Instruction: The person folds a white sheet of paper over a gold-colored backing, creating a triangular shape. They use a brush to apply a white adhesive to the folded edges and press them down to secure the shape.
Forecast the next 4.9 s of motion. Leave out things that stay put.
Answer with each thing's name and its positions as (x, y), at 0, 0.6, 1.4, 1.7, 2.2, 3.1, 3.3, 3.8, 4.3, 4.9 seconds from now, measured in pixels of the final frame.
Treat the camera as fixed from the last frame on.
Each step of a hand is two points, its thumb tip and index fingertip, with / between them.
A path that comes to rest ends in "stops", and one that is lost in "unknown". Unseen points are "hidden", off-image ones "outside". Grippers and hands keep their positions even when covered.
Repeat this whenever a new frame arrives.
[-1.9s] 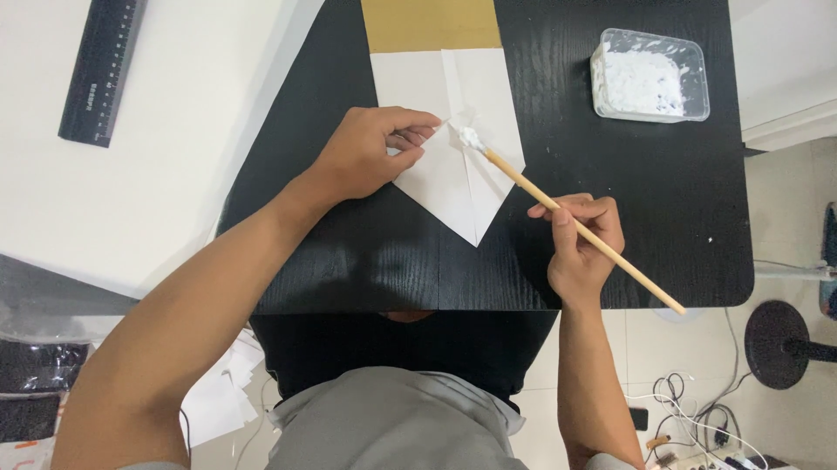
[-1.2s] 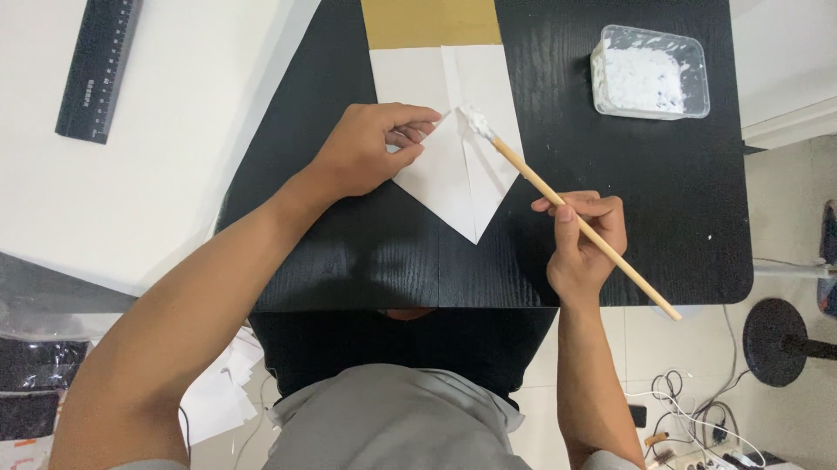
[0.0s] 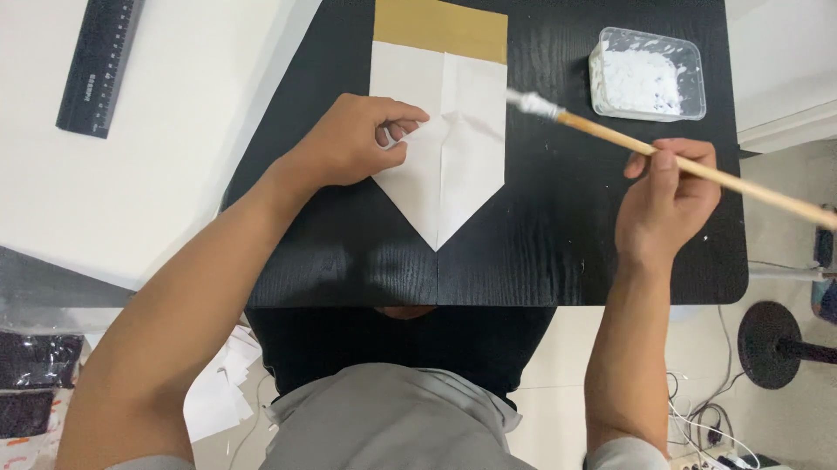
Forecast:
wooden-handled glue brush: (677, 161) (655, 149) (636, 141) (650, 154) (631, 143) (633, 145) (648, 157) (763, 136) (684, 155) (684, 155)
right hand: (667, 148)/(658, 151) (642, 135)/(636, 145) (614, 129)/(602, 132) (614, 139)/(605, 145) (607, 129)/(596, 131) (604, 130)/(596, 133) (612, 141)/(603, 145) (746, 113)/(733, 113) (633, 169)/(641, 168) (494, 177)/(499, 137)

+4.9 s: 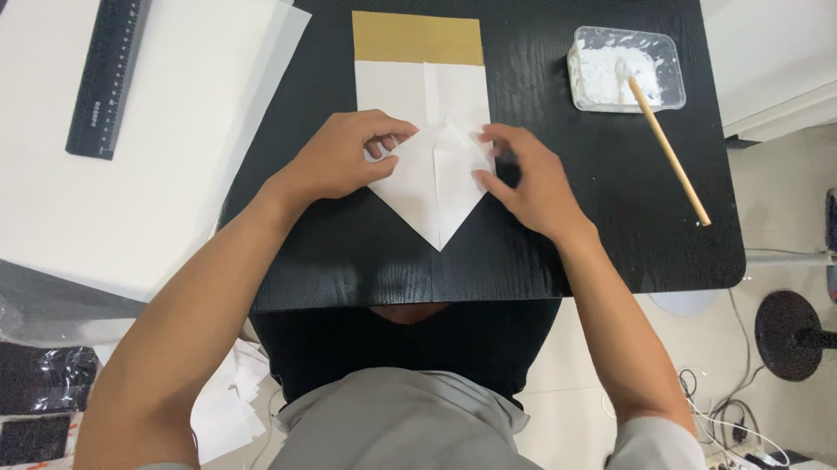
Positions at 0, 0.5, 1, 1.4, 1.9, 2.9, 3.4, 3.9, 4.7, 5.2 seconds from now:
left hand: (391, 159)/(412, 133) (392, 162)/(410, 155) (400, 180)/(417, 178) (402, 192)/(419, 193) (408, 180)/(403, 182) (409, 195)/(421, 193) (408, 195)/(422, 195) (404, 218)/(408, 216) (417, 271)/(423, 254) (416, 225)/(432, 208)
right hand: (480, 175)/(481, 136) (468, 174)/(458, 156) (467, 188)/(445, 183) (469, 190)/(443, 197) (470, 196)/(444, 199) (477, 193)/(455, 194) (475, 196)/(446, 198) (469, 226)/(436, 212) (468, 253)/(441, 244) (483, 256)/(434, 262)

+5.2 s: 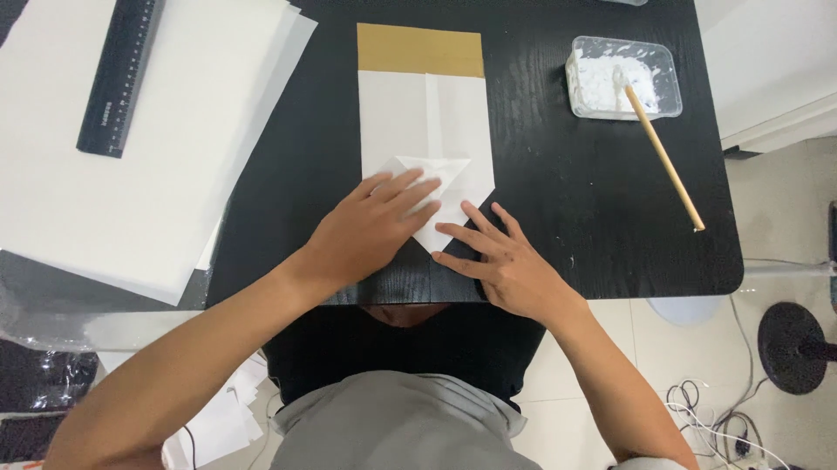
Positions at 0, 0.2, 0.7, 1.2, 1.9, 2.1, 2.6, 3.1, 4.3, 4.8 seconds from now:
folded white paper bag with gold band: (426, 131) (428, 129) (428, 130) (430, 160) (428, 204) (422, 202) (416, 178) (412, 159) (416, 137) (418, 135)
wooden-handled glue brush: (659, 149) (659, 149) (659, 149) (659, 149) (659, 149) (659, 149) (659, 149) (659, 149) (738, 84) (738, 67)
left hand: (416, 226)/(433, 210) (418, 216)/(442, 192) (421, 286)/(420, 244) (409, 318)/(409, 265) (401, 312)/(403, 309) (404, 302)/(406, 300) (415, 267)/(436, 250) (417, 237)/(436, 218) (410, 245)/(416, 244) (404, 248)/(417, 236)
right hand: (482, 258)/(433, 263) (484, 260)/(434, 262) (470, 261)/(460, 226) (450, 320)/(458, 253) (459, 301)/(463, 305) (464, 296)/(468, 295) (469, 263)/(466, 260) (452, 270)/(461, 243) (712, 71)/(704, 79) (736, 62)/(725, 69)

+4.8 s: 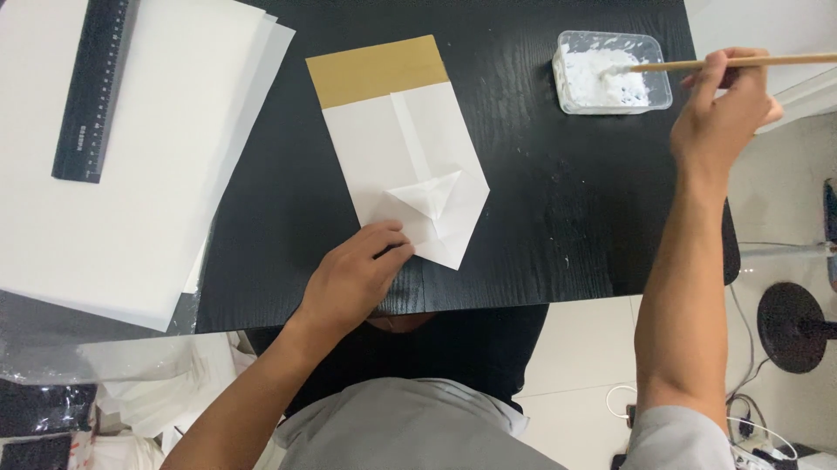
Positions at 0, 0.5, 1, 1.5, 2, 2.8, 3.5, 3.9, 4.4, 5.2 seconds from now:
wooden-handled glue brush: (726, 63) (725, 51) (693, 114) (619, 231) (613, 241) (625, 245) (621, 258) (629, 250) (634, 255) (596, 246)
left hand: (396, 260)/(409, 247) (397, 257)/(409, 249) (402, 256)/(413, 240) (411, 251)/(416, 237) (412, 247)/(415, 235) (412, 247)/(415, 235) (411, 246)/(413, 234) (409, 244)/(415, 231) (410, 247)/(415, 235) (398, 242)/(403, 233)
right hand: (723, 56)/(712, 62) (691, 47)/(680, 54) (727, 106)/(704, 115) (622, 218)/(608, 228) (610, 230)/(592, 235) (612, 232)/(596, 234) (600, 247)/(586, 250) (608, 236)/(594, 239) (608, 241)/(594, 240) (565, 231)/(561, 235)

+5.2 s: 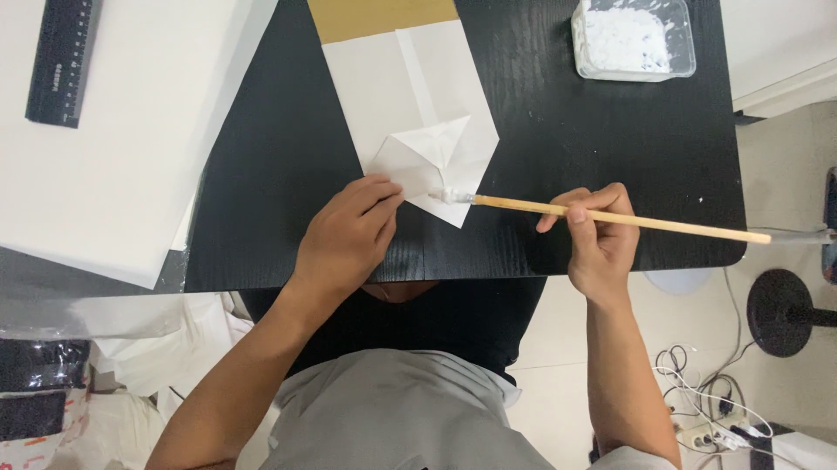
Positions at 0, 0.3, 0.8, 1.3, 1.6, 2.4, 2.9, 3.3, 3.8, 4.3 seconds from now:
wooden-handled glue brush: (607, 217) (603, 201) (597, 197) (589, 211) (584, 217) (589, 243) (600, 259) (618, 268) (626, 247) (597, 239)
right hand: (574, 201)/(569, 205) (594, 183)/(583, 193) (579, 181)/(564, 191) (548, 195)/(541, 205) (539, 202)/(532, 210) (533, 224)/(530, 224) (543, 238)/(541, 237) (558, 245)/(558, 245) (563, 216)/(561, 219) (528, 214)/(524, 219)

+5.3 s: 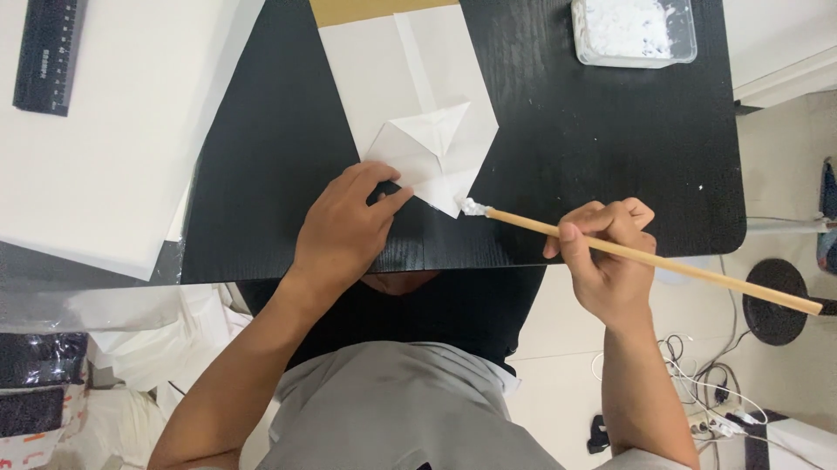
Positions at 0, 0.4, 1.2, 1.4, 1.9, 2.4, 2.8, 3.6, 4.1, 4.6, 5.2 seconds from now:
folded white paper bag with gold band: (408, 74) (408, 75) (409, 76) (409, 76) (407, 75) (408, 79) (407, 123) (408, 132) (408, 121) (404, 111) (407, 108)
wooden-handled glue brush: (640, 256) (654, 252) (617, 237) (631, 246) (656, 256) (660, 246) (753, 96) (684, 104) stops
left hand: (384, 195)/(405, 192) (386, 194)/(406, 191) (384, 196)/(404, 191) (384, 194)/(405, 189) (383, 197)/(402, 189) (384, 202)/(401, 193) (417, 296)/(406, 224) (410, 245)/(392, 198) (408, 214)/(390, 182) (398, 199)/(418, 188) (400, 202)/(425, 180)
right hand: (563, 215)/(560, 229) (589, 218)/(584, 236) (540, 208)/(537, 216) (550, 215)/(548, 228) (570, 217)/(576, 234) (609, 219)/(610, 230) (718, 61)/(721, 64) (621, 141)/(629, 143) (459, 262)/(447, 232) (406, 278)/(415, 217) (402, 279)/(422, 209)

